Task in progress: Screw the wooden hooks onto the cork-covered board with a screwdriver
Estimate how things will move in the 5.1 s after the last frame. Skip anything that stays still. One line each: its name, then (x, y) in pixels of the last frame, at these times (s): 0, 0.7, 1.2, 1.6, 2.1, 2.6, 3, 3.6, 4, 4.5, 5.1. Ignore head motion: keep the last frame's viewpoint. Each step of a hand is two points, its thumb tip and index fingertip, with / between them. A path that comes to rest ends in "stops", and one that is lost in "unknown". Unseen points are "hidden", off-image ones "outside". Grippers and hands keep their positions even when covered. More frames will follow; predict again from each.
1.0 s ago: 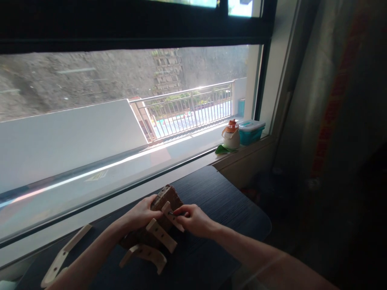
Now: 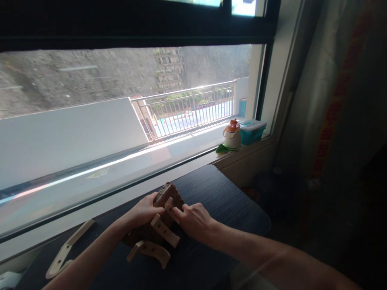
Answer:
black-handled screwdriver: (179, 213) (179, 213) (181, 215) (188, 210) (183, 214) stops
right hand: (180, 218)/(174, 214) (178, 217)/(175, 215) (183, 216)/(178, 214) (197, 215)/(189, 213) (185, 218)/(183, 221) (185, 221)/(180, 220) (184, 222)/(181, 221) (186, 223)/(177, 215) (184, 216)/(183, 214) (188, 222)/(185, 220) (189, 221)/(186, 221)

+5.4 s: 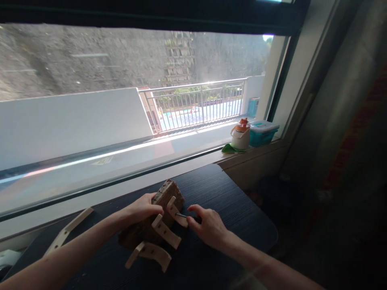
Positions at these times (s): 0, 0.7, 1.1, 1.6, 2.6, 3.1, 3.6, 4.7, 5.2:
right hand: (189, 218)/(188, 213) (189, 221)/(187, 221) (191, 226)/(188, 227) (190, 224)/(191, 212) (196, 217)/(191, 215) (193, 228)/(185, 221) (194, 226)/(190, 219) (195, 223)/(187, 216) (192, 224)/(186, 220)

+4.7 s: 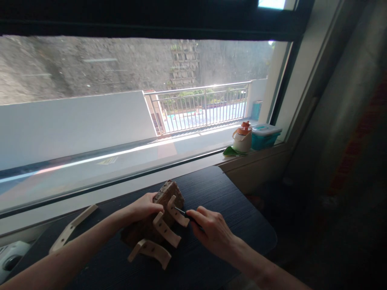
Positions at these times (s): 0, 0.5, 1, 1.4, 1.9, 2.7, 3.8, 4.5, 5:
black-handled screwdriver: (187, 215) (183, 214) (185, 215) (180, 213) (183, 211) (182, 212) (179, 213) (186, 209) (183, 210)
right hand: (192, 222)/(185, 215) (189, 223)/(183, 219) (190, 219)/(183, 213) (188, 222)/(179, 213) (189, 210)/(186, 208) (186, 216)/(179, 212) (186, 219)/(175, 212) (189, 213)/(186, 207) (190, 214)/(189, 214)

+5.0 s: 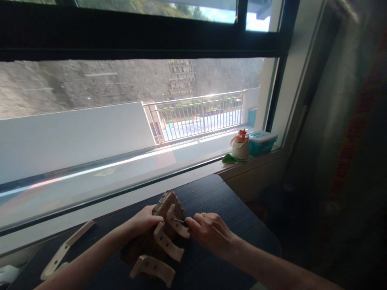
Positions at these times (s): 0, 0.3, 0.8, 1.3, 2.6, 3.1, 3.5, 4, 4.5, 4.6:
cork-covered board with three wooden hooks: (155, 232) (155, 232) (157, 234) (157, 235) (159, 234) (159, 235) (159, 236) (165, 237) (164, 247) (164, 247)
black-handled screwdriver: (184, 223) (183, 224) (185, 226) (186, 227) (186, 224) (184, 228) (187, 229) (204, 223) (206, 231) (205, 242)
left hand: (162, 223)/(168, 216) (163, 224)/(168, 217) (166, 226)/(171, 219) (166, 225)/(171, 219) (168, 226)/(172, 220) (166, 226)/(171, 220) (168, 227)/(174, 220) (164, 221)/(169, 217) (130, 256)/(135, 241) (126, 273)/(134, 248)
right hand: (192, 227)/(191, 227) (190, 231)/(190, 230) (191, 232)/(190, 230) (189, 228)/(185, 233) (186, 229)/(181, 227) (191, 237)/(180, 230) (187, 226)/(187, 237) (198, 233)/(198, 222) (196, 241)/(194, 226) (195, 251)/(194, 231)

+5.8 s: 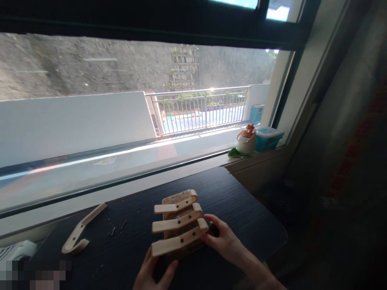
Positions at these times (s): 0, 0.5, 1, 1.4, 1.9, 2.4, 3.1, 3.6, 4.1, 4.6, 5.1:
cork-covered board with three wooden hooks: (181, 225) (192, 223) (190, 222) (188, 220) (190, 219) (191, 219) (195, 220) stops
black-handled screwdriver: (211, 227) (237, 243) (229, 192) (212, 206) (215, 204) (215, 204) (227, 211) (226, 212) (226, 212) (235, 232) (233, 223)
curved wooden hook: (80, 228) (80, 228) (80, 228) (80, 228) (80, 228) (80, 228) (79, 229) (83, 224) (126, 222) (183, 249) (197, 231)
left hand: (174, 264)/(172, 248) (171, 205)/(170, 201) unknown
right hand: (204, 233)/(202, 217) (230, 242)/(224, 231) (220, 193)/(217, 190) (206, 209)/(204, 207) (207, 208)/(205, 208) (207, 209)/(206, 207) (222, 216)/(220, 214) unknown

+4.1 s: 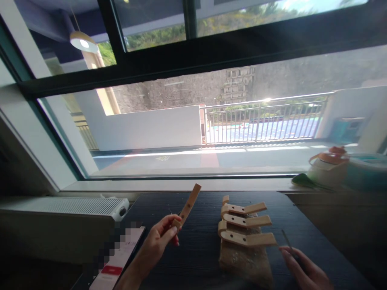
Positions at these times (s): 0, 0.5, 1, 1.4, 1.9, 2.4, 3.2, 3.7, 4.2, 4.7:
black-handled screwdriver: (291, 251) (310, 283) (305, 269) (299, 261) (303, 261) (299, 268) (305, 279) (297, 262) (295, 272) (285, 265)
curved wooden hook: (186, 211) (237, 263) (254, 254) (255, 257) (260, 260) (257, 268) (256, 266) (253, 254) (253, 256) (254, 260)
left hand: (179, 226)/(182, 220) (209, 267)/(216, 255) (222, 249)/(220, 232) (227, 271)/(219, 248) (236, 263)/(232, 247) (231, 280)/(229, 259) unknown
right hand: (285, 253)/(281, 251) (292, 279)/(283, 261) (287, 262)/(278, 258) (285, 256)/(278, 256) (289, 255)/(281, 255) (286, 265)/(279, 260) (282, 266)/(282, 269) (275, 253)/(276, 257) (274, 258)/(275, 261) (273, 256)/(275, 256)

